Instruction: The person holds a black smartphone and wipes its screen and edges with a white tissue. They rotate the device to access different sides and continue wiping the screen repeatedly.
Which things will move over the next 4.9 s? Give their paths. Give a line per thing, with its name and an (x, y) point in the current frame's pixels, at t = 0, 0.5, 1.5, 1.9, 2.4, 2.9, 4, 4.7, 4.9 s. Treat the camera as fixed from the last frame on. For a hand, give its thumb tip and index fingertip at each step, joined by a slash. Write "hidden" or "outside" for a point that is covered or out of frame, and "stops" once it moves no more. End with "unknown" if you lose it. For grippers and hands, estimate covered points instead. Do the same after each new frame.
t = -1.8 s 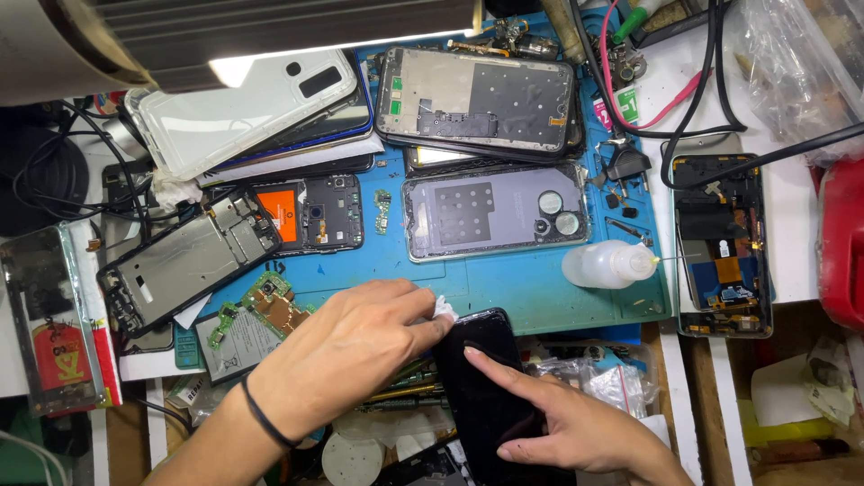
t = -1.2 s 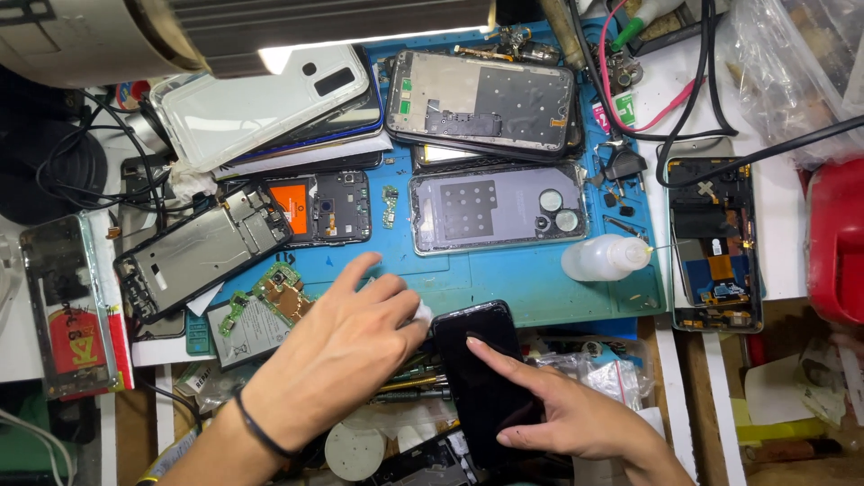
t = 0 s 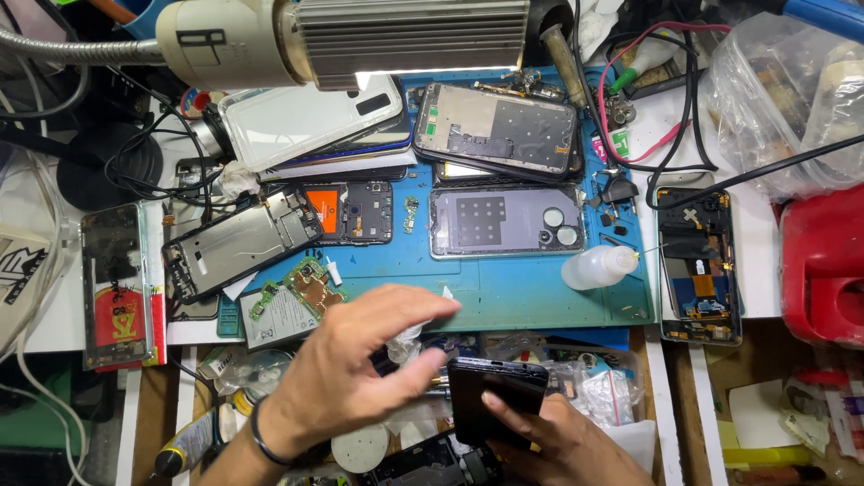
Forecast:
black smartphone: (495, 402) (494, 399) (490, 407) (485, 406) (480, 408) (483, 408) (498, 421) stops
crumpled white tissue: (406, 337) (407, 313) stops
left hand: (441, 353)/(457, 308) (504, 387)/(510, 376) (509, 400)/(511, 390) (499, 398)/(501, 386) (488, 390)/(496, 371) (492, 381)/(493, 366) (471, 411)/(471, 307) (471, 405)/(500, 360) (468, 407)/(498, 374)
right hand: (499, 451)/(486, 396) (487, 446)/(460, 402) (490, 444)/(483, 435) (485, 448)/(476, 427) (494, 461)/(456, 404) (496, 472)/(461, 405) (498, 468)/(510, 398) (500, 462)/(513, 398) (496, 459)/(510, 414)

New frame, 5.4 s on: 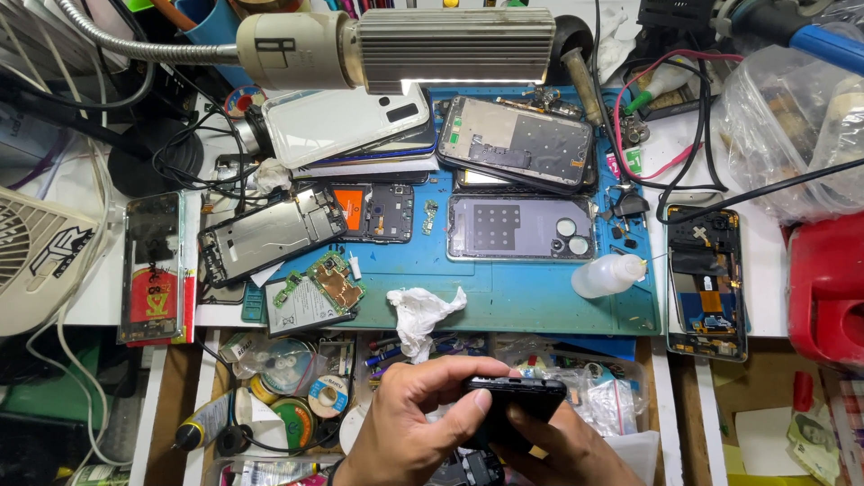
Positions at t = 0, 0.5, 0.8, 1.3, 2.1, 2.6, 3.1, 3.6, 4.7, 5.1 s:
black smartphone: (510, 409) (510, 412) (500, 411) (497, 419) (492, 420) (489, 414) (490, 415) (528, 379) (516, 383) (540, 388)
left hand: (486, 399)/(508, 378) (483, 393)/(504, 375) (484, 401)/(498, 376) (490, 395)/(499, 373) (485, 387)/(493, 366) (488, 390)/(496, 368) (494, 382)/(496, 363) (420, 380)/(441, 333) (469, 435)/(464, 403) (468, 431)/(467, 411)
right hand: (499, 447)/(509, 415) (499, 450)/(507, 416) (498, 451)/(498, 415) (495, 457)/(493, 413) (492, 461)/(485, 406) (486, 457)/(476, 403) (488, 459)/(473, 395) (525, 421)/(564, 314) (496, 417)/(585, 340) (507, 428)/(611, 360)

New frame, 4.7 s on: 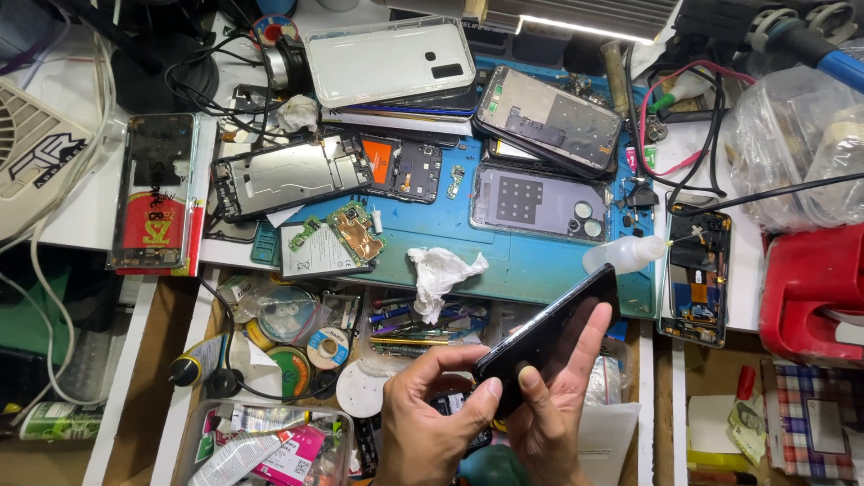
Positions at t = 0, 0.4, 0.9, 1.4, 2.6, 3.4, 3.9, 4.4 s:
black smartphone: (543, 340) (563, 348) (563, 347) (558, 346) (539, 354) (536, 357) (533, 363) (535, 355)
left hand: (495, 384)/(489, 356) (492, 382)/(489, 364) (503, 375)/(510, 351) (494, 370)/(499, 350) (515, 357)/(518, 351) (520, 323)/(537, 322) (518, 339)/(532, 325) (518, 335)/(530, 315)
right hand: (525, 368)/(606, 308) (530, 381)/(626, 329) (532, 380)/(625, 329) (527, 379)/(615, 323) (506, 397)/(567, 328) (534, 394)/(560, 305) (539, 397)/(553, 305) (543, 390)/(549, 299)

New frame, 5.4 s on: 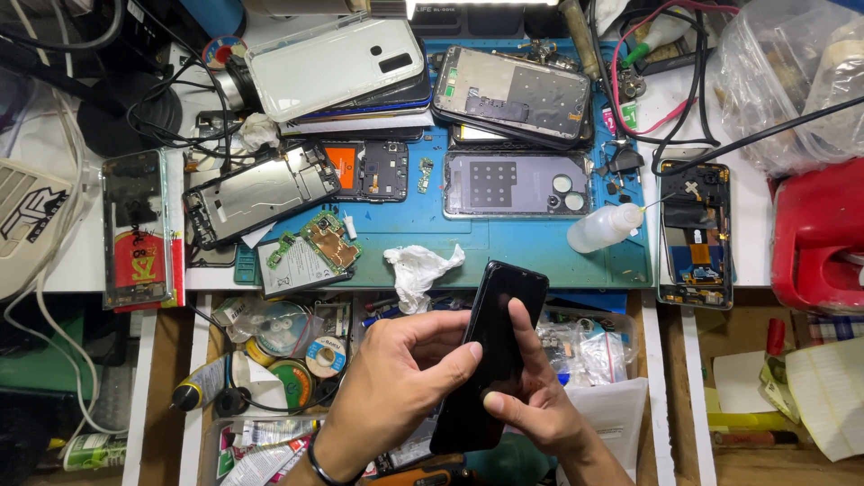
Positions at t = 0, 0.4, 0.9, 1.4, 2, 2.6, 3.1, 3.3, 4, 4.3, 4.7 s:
black smartphone: (489, 358) (485, 362) (458, 345) (463, 344) (484, 353) (487, 378) stops
left hand: (481, 349)/(490, 321) (473, 352)/(467, 347) (423, 325)/(420, 321) (429, 323)/(436, 320) (458, 345)/(450, 329) (474, 349)/(473, 310) (474, 348)/(472, 327) (475, 357)/(476, 329) (461, 361)/(469, 338) (458, 360)/(470, 340) (469, 358)/(473, 338)
right hand: (491, 400)/(517, 309) (481, 408)/(507, 319) (484, 430)/(520, 301) (499, 414)/(497, 308) (501, 371)/(492, 313) (496, 368)/(478, 327) (501, 371)/(487, 332) (504, 372)/(493, 337) (494, 386)/(484, 353) (492, 386)/(479, 353) (492, 386)/(487, 352)

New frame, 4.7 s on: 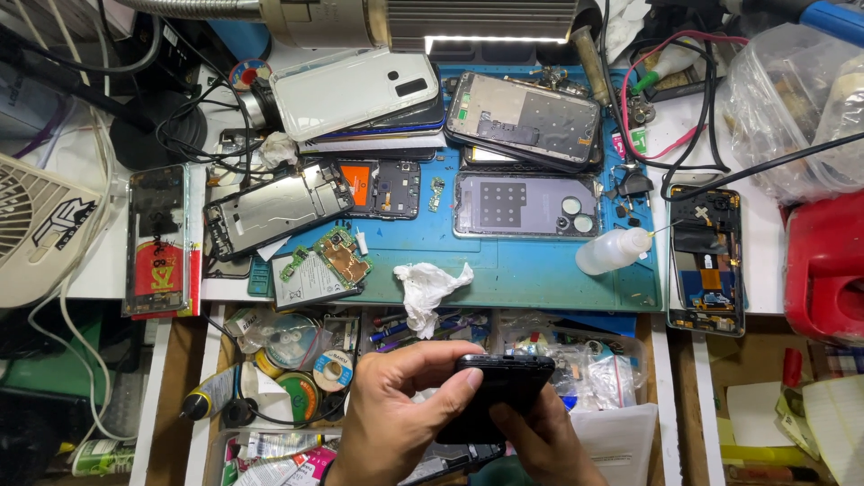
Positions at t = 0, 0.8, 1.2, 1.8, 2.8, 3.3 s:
black smartphone: (494, 397) (498, 394) (498, 394) (493, 404) (507, 409) (507, 402)
left hand: (477, 377)/(482, 356) (477, 382)/(487, 367) (475, 377)/(484, 363) (488, 356)/(492, 348) (441, 350)/(442, 319) (407, 370)/(404, 389)
right hand: (500, 406)/(495, 371) (496, 412)/(495, 374) (495, 413)/(495, 375) (502, 389)/(492, 357) (509, 371)/(511, 375) (518, 366)/(509, 355)

